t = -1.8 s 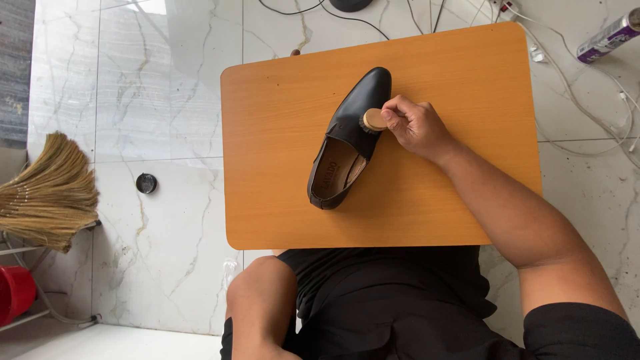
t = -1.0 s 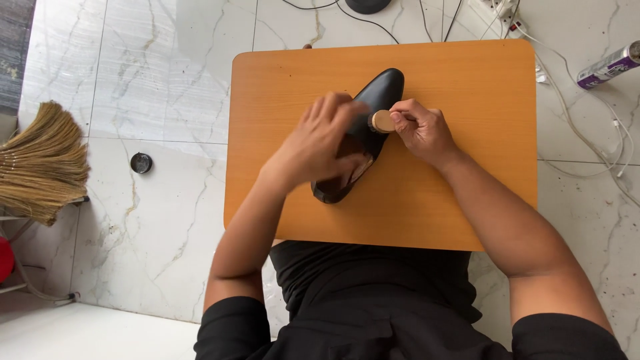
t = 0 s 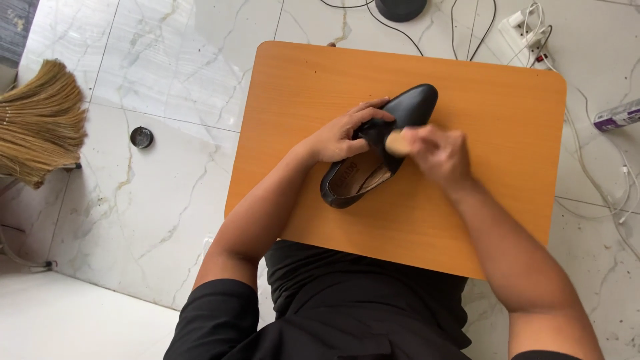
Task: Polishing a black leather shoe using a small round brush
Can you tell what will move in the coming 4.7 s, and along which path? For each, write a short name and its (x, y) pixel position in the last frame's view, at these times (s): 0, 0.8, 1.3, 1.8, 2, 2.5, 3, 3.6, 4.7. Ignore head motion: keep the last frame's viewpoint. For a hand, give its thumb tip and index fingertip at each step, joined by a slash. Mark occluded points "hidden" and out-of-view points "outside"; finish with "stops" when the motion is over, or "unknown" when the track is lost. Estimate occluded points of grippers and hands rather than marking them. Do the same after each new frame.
small round wooden brush: (399, 143) (413, 126) (394, 169) (420, 140) (414, 144) (409, 162) (427, 127) (409, 153) (417, 137)
left hand: (365, 144)/(394, 119) (370, 143)/(400, 118) (372, 142)/(400, 120) (373, 142)/(400, 121) (372, 141)/(400, 121) (374, 138)/(387, 128) (373, 138)/(387, 132) (376, 137)/(381, 133) (375, 139)/(381, 134)
right hand: (410, 140)/(416, 143) (433, 114)/(438, 129) (410, 147)/(418, 160) (435, 122)/(441, 130) (431, 128)/(441, 137) (425, 142)/(436, 148) (447, 114)/(452, 126) (426, 138)/(437, 149) (437, 123)/(446, 138)

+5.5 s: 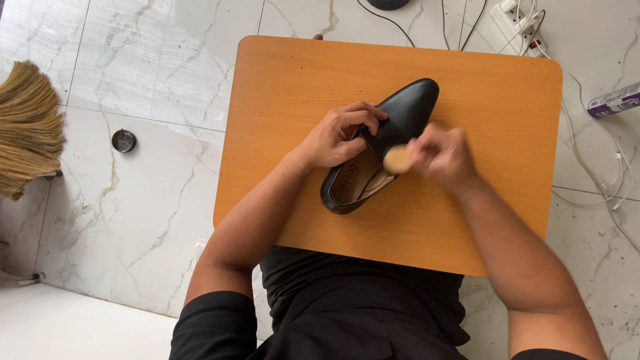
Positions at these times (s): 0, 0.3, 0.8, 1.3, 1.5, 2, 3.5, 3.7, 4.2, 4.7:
small round wooden brush: (398, 159) (432, 111) (397, 149) (405, 144) (421, 118) (395, 164) (424, 122) (398, 166) (423, 134) (433, 126)
right hand: (414, 140)/(427, 148) (447, 101)/(452, 119) (417, 132)/(427, 146) (423, 121)/(435, 137) (436, 110)/(442, 127) (411, 142)/(424, 151) (437, 113)/(445, 126) (411, 148)/(422, 153) (439, 120)/(448, 132) (442, 116)/(453, 129)

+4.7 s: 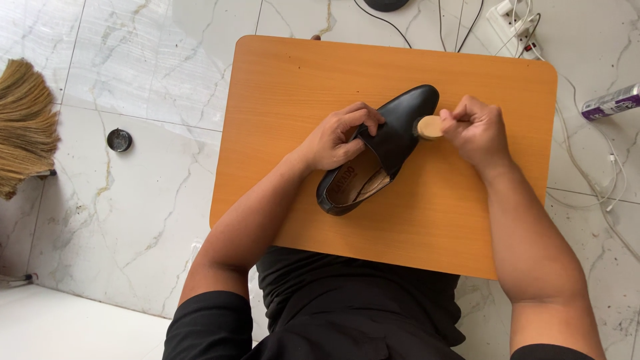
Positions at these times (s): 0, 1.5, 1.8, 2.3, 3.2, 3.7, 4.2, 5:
small round wooden brush: (430, 127) (393, 173) (393, 167) (391, 178) (401, 171) (415, 150) (424, 140) (402, 168)
right hand: (439, 118)/(449, 130) (404, 154)/(417, 158) (406, 150)/(420, 158) (401, 162)/(413, 164) (409, 154)/(424, 160) (425, 138)/(438, 146) (431, 132)/(447, 139) (410, 154)/(424, 157)

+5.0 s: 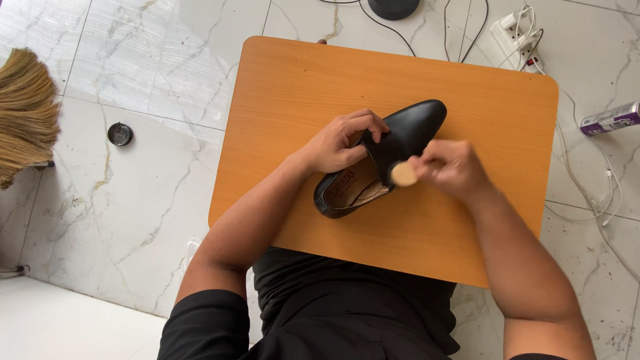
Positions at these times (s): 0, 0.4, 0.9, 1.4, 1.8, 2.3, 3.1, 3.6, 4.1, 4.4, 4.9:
small round wooden brush: (404, 174) (396, 181) (411, 161) (420, 150) (406, 163) (423, 148) (395, 182) (398, 181) (402, 173) (387, 185) (383, 190)
right hand: (412, 161)/(426, 164) (406, 166)/(421, 169) (422, 150)/(433, 155) (429, 140)/(442, 149) (414, 153)/(429, 158) (432, 138)/(444, 148) (404, 168)/(415, 171) (404, 167)/(416, 171) (410, 163)/(422, 165) (396, 171)/(411, 177) (393, 178)/(406, 183)

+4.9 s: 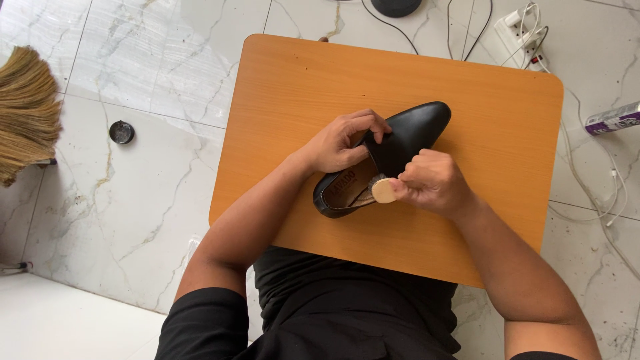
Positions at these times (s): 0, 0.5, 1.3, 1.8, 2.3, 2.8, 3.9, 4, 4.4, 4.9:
small round wooden brush: (385, 190) (399, 178) (406, 160) (442, 115) (404, 158) (412, 155) (415, 156) (442, 128) (436, 134) (441, 125)
left hand: (365, 148)/(379, 143) (365, 150)/(378, 143) (366, 157)/(396, 122) (370, 155)/(395, 127) (369, 155)/(394, 132) (370, 156)/(395, 132) (369, 155)/(393, 131) (368, 155)/(393, 131) (368, 154)/(393, 137) (368, 150)/(385, 146)
right hand: (394, 178)/(408, 182) (410, 163)/(421, 168) (422, 137)/(432, 152) (456, 106)/(461, 120) (421, 142)/(433, 152) (427, 141)/(438, 148) (431, 141)/(442, 148) (456, 120)/(465, 132) (451, 122)/(457, 133) (455, 116)/(461, 130)

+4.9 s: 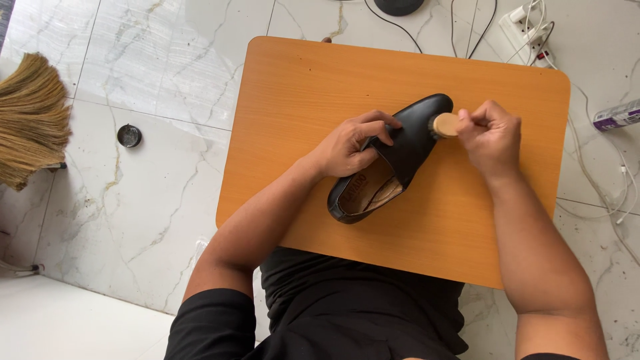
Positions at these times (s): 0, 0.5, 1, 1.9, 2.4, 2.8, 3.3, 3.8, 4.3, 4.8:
small round wooden brush: (446, 125) (429, 138) (417, 154) (407, 155) (412, 145) (403, 159) (399, 167) (412, 162) (424, 152) (448, 121)
right hand: (460, 115)/(467, 130) (442, 128)/(452, 140) (432, 140)/(445, 147) (421, 136)/(437, 143) (428, 129)/(440, 139) (416, 144)/(428, 154) (411, 158)/(425, 161) (423, 148)/(432, 155) (433, 140)/(442, 149) (461, 111)/(466, 119)

